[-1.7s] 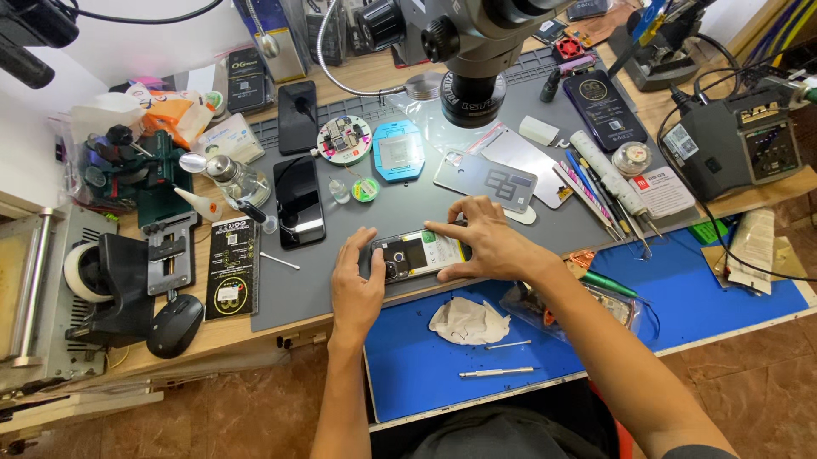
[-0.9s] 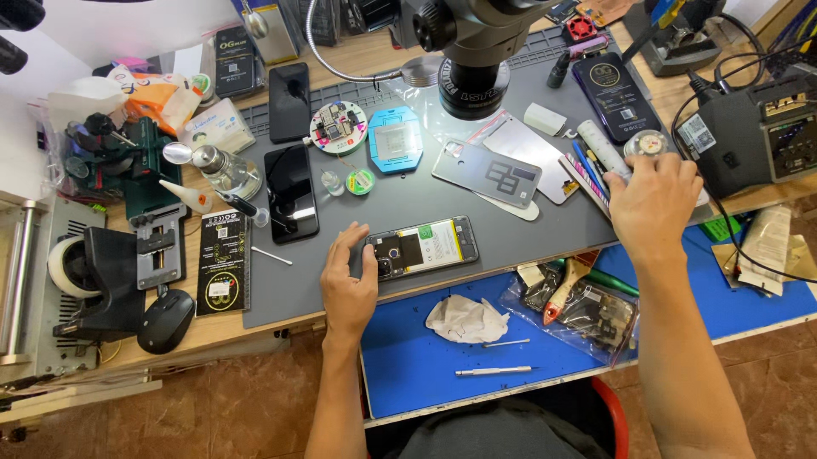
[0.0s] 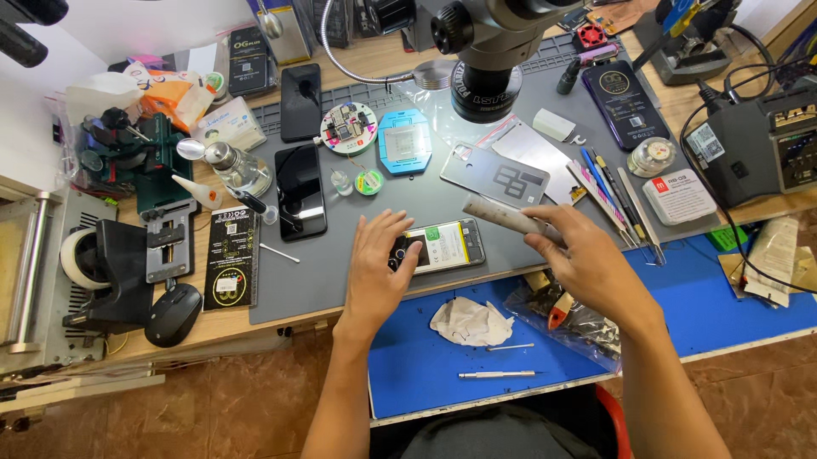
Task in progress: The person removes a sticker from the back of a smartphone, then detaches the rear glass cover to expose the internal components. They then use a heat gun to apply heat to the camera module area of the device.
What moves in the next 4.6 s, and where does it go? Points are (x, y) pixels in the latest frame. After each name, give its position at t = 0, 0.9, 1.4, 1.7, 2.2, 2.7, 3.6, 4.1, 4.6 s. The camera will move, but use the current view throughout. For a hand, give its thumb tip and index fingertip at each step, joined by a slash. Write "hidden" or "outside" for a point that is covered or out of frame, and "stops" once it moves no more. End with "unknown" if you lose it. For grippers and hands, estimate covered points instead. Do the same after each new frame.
smartphone with exposed battery: (430, 247) (437, 247) (426, 248) (424, 251) (443, 226) (461, 191) (426, 142) (425, 138) (420, 137)
light grey electric screwdriver: (526, 223) (631, 176) (633, 184) stops
left hand: (419, 244)/(412, 220) (419, 244)/(416, 218) (371, 241)/(379, 224) (359, 220)/(368, 203) (368, 196)/(362, 170) (399, 107)/(378, 88) (398, 99)/(394, 96) (403, 92)/(399, 91) (402, 93)/(400, 92)
right hand: (528, 238)/(523, 213) (625, 196)/(645, 175) (442, 265)/(444, 213) (439, 277)/(449, 227) (460, 234)/(472, 223) (462, 206)/(479, 208) (428, 153)/(443, 151) (427, 150)/(440, 143) (421, 149)/(435, 141)

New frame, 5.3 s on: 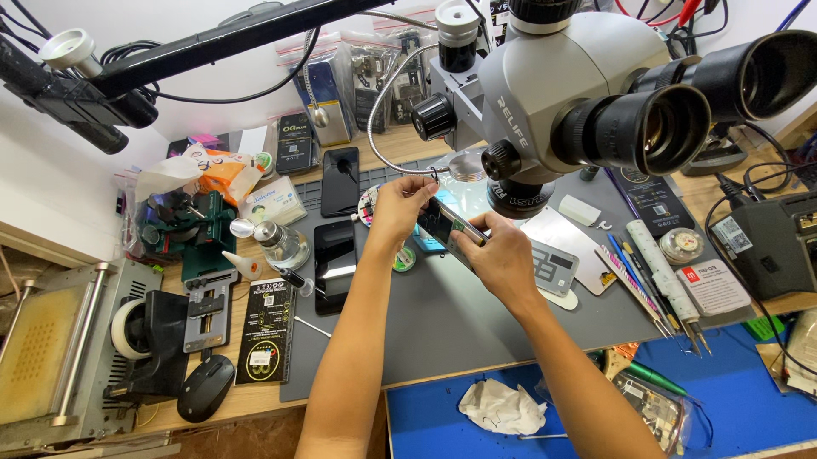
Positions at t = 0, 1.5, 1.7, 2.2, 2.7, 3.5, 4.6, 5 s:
smartphone with exposed battery: (452, 227) (453, 240) (450, 247) (486, 316) (464, 338) (471, 319) (478, 316) (465, 314)
small SIM card tray: hidden hidden hidden hidden hidden hidden (500, 272) (530, 243)
left hand: (436, 186)/(434, 185) (436, 190)/(438, 189) (433, 185)/(434, 183) (451, 277)/(453, 262) (475, 329)/(467, 302) (482, 311)/(471, 285) (492, 310)/(482, 283) (474, 307)/(466, 285)
right hand: (456, 236)/(467, 228) (452, 231)/(464, 229) (450, 241)/(462, 237) (498, 315)/(503, 300) (514, 302)/(509, 295) (493, 276)/(489, 264) (509, 276)/(500, 268) (537, 250)/(530, 244)

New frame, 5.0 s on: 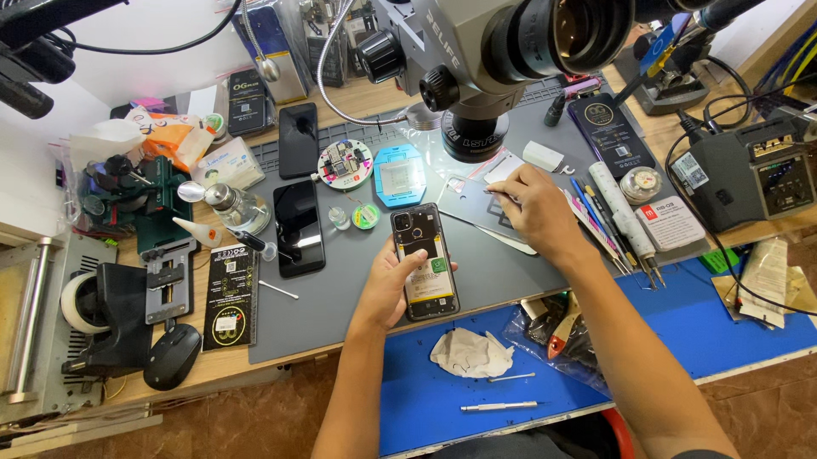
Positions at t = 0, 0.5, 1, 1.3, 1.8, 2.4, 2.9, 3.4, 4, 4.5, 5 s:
smartphone with exposed battery: (425, 261) (420, 264) (428, 283) (431, 270) (419, 278) (420, 280) (411, 285) (408, 288) (409, 286) (408, 287) (412, 278)
light grey electric screwdriver: (623, 212) (623, 212) (623, 212) (623, 212) (620, 200) (486, 238) (444, 245) (434, 262) (435, 256) (435, 254) (510, 232)
small SIM card tray: (492, 190) (498, 206) stops
left hand: (433, 253)/(425, 233) (424, 259)/(419, 237) (432, 271)/(421, 234) (439, 308)/(420, 248) (419, 306)/(417, 248) (430, 298)/(422, 271) (432, 298)/(420, 273) (435, 302)/(426, 292) (437, 299)/(428, 289) (436, 295)/(430, 289) (437, 290)/(435, 291)
right hand: (498, 196)/(490, 190) (504, 205)/(500, 199) (469, 236)/(452, 252) (508, 241)/(500, 236) (618, 212)/(635, 206) (475, 257)/(468, 217) (421, 268)/(422, 240) (416, 280)/(415, 260) (417, 275)/(417, 258) (416, 274)/(416, 254) (480, 246)/(487, 224)

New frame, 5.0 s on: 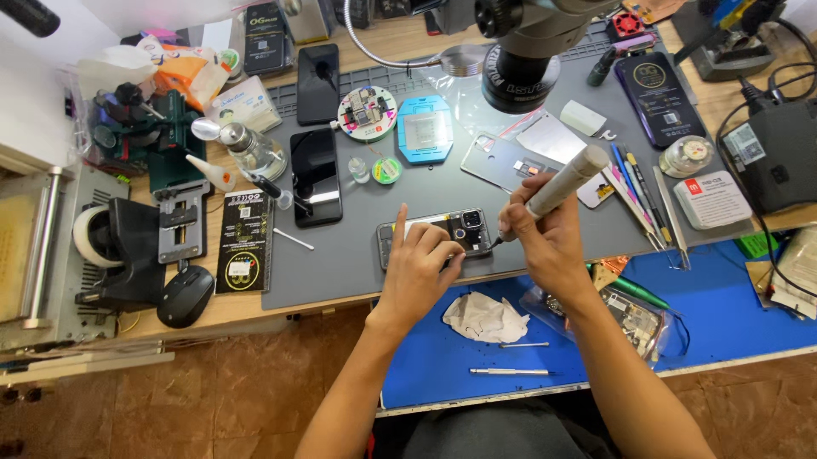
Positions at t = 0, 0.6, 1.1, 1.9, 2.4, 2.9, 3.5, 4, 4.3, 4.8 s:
light grey electric screwdriver: (553, 193) (549, 191) (538, 195) (517, 209) (521, 206) (546, 198) (641, 191) (664, 189) (648, 190) (538, 187)
left hand: (460, 253)/(457, 253) (448, 234)/(446, 233) (467, 245)/(472, 239) (467, 241)/(470, 243) (485, 257)/(471, 263) (487, 255)/(478, 262) (505, 227)/(495, 227) (548, 180)/(543, 168) (541, 164)/(539, 159) (467, 250)/(469, 248)
right hand: (515, 207)/(525, 183) (507, 204)/(520, 182) (496, 213)/(506, 191) (486, 224)/(493, 208) (486, 224)/(492, 216) (501, 216)/(509, 201) (583, 201)/(602, 182) (599, 194)/(618, 178) (589, 197)/(607, 178) (495, 205)/(507, 179)

